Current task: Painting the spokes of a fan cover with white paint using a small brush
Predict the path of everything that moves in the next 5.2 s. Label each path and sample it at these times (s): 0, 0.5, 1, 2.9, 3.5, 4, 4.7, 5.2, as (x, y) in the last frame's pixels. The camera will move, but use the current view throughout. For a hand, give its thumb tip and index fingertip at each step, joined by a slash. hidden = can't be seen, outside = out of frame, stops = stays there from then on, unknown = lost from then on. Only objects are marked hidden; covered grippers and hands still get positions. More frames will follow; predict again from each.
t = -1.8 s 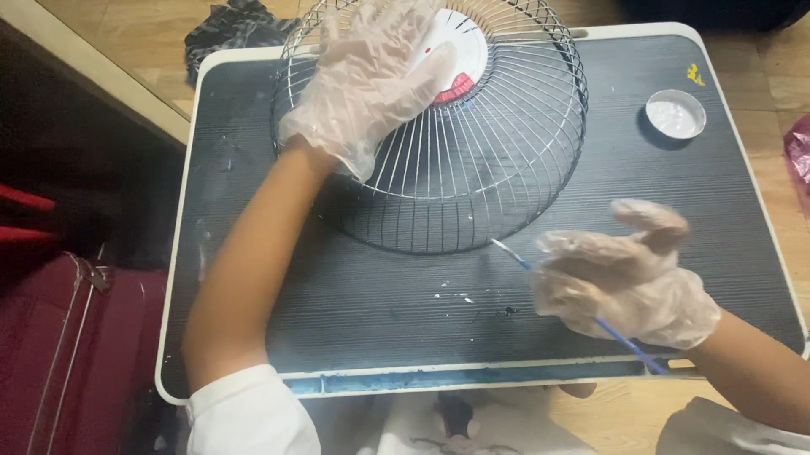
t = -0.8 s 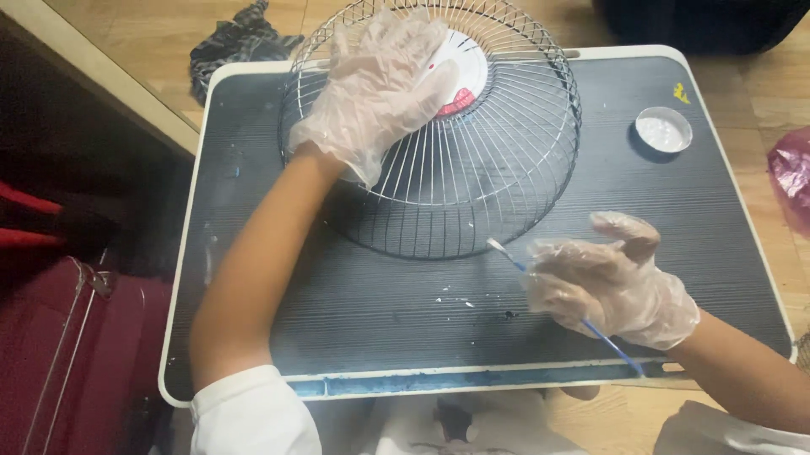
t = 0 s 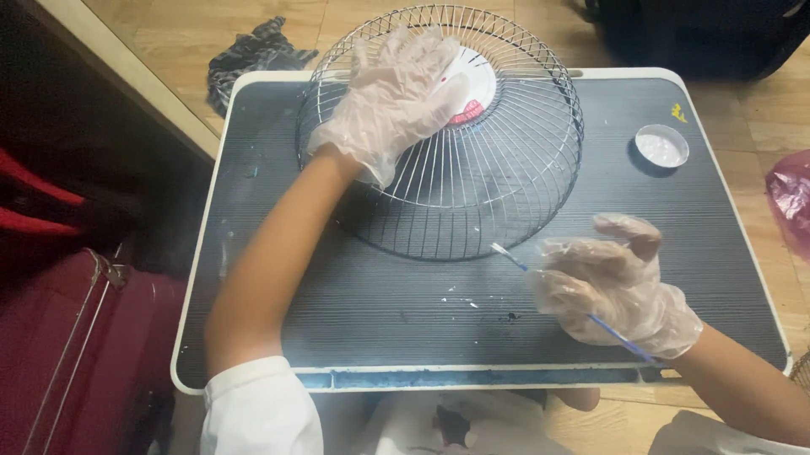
small blue paintbrush: (577, 306) (568, 307) (563, 315) (579, 288) (582, 294) (580, 297) (586, 298) (568, 288)
right hand: (551, 267)/(541, 281) (546, 281)/(537, 282) (546, 280)/(536, 291) (550, 271)/(549, 262) (563, 279)/(558, 266) (560, 279)/(558, 273) (570, 285)/(565, 268) (558, 271)/(547, 267)

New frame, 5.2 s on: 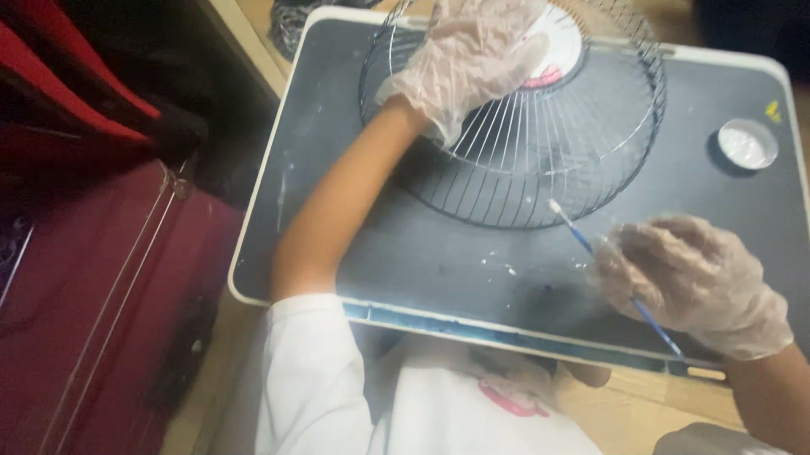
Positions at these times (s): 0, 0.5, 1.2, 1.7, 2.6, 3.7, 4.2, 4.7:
small blue paintbrush: (616, 279) (606, 279) (612, 308) stops
left hand: (538, 45)/outside (545, 39)/(549, 13) (543, 52)/outside (537, 69)/(551, 31) (544, 53)/(545, 7) (545, 57)/(549, 12) (541, 59)/(539, 4) (545, 50)/(541, 3)
right hand: (607, 261)/(598, 254) (596, 254)/(591, 250) (611, 277)/(591, 283) (598, 283)/(589, 280) (610, 268)/(591, 278) (598, 276)/(593, 278) (606, 280)/(596, 283) (602, 281)/(589, 280)

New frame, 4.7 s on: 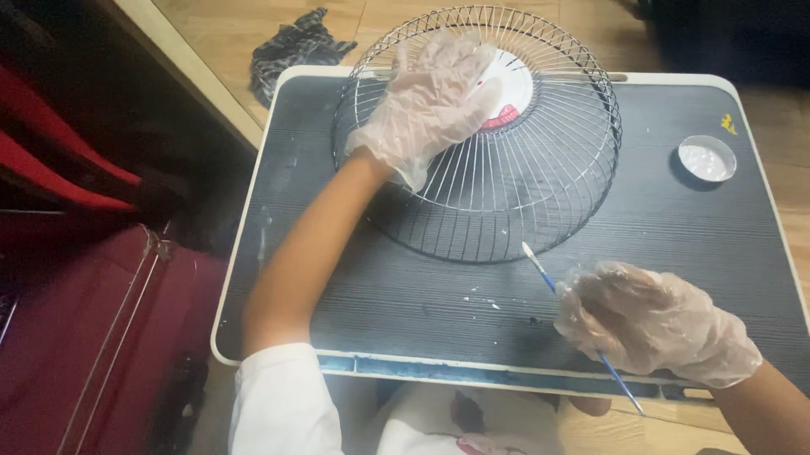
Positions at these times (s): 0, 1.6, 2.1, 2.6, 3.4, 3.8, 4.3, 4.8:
small blue paintbrush: (583, 329) (579, 332) (585, 329) (611, 326) (611, 319) (583, 323) (582, 324) (578, 316)
right hand: (578, 304)/(563, 305) (581, 307)/(570, 306) (594, 289)/(567, 306) (659, 272)/(614, 286) (591, 289)/(580, 270) (614, 266)/(564, 289) (636, 281)/(579, 285) (616, 267)/(575, 273)

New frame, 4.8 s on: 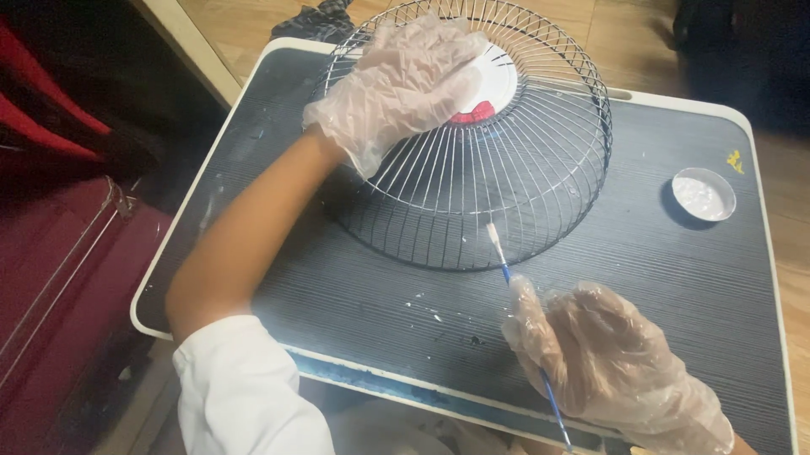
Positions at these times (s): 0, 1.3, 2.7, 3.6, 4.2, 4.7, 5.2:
small blue paintbrush: (529, 336) (524, 371) (539, 370) (759, 262) outside outside outside
left hand: (474, 77)/(484, 42) (471, 78)/(481, 44) (469, 86)/(481, 45) (486, 118)/(513, 61) (475, 115)/(514, 75) (495, 105)/(509, 54) (484, 109)/(504, 67)
right hand: (580, 288)/(533, 288) (567, 310)/(541, 312) (559, 312)/(525, 311) (731, 239)/(694, 248) outside outside outside

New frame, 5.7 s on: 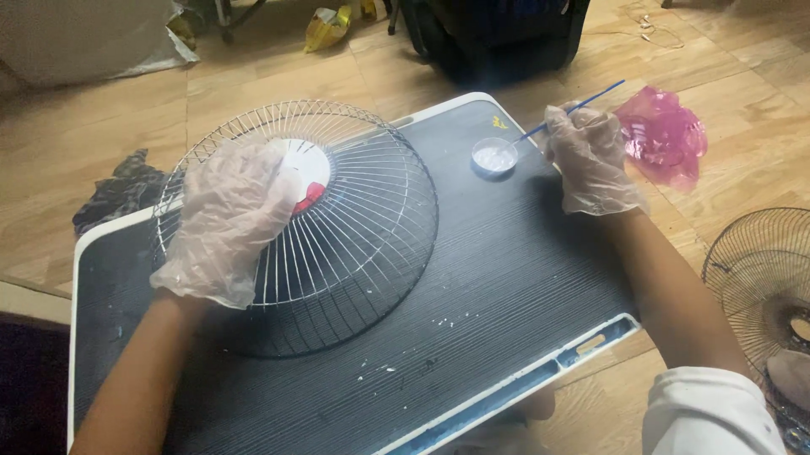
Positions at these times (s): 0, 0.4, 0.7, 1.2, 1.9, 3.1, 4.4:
small blue paintbrush: (558, 118) (557, 117) (559, 119) (555, 118) (556, 117) (497, 262) (484, 306)
right hand: (554, 110)/(550, 148) (553, 113)/(545, 135) (554, 112)/(547, 128) (550, 110)/(541, 133) (555, 108)/(547, 125) (473, 261)/(463, 266) (464, 305)/(441, 290)

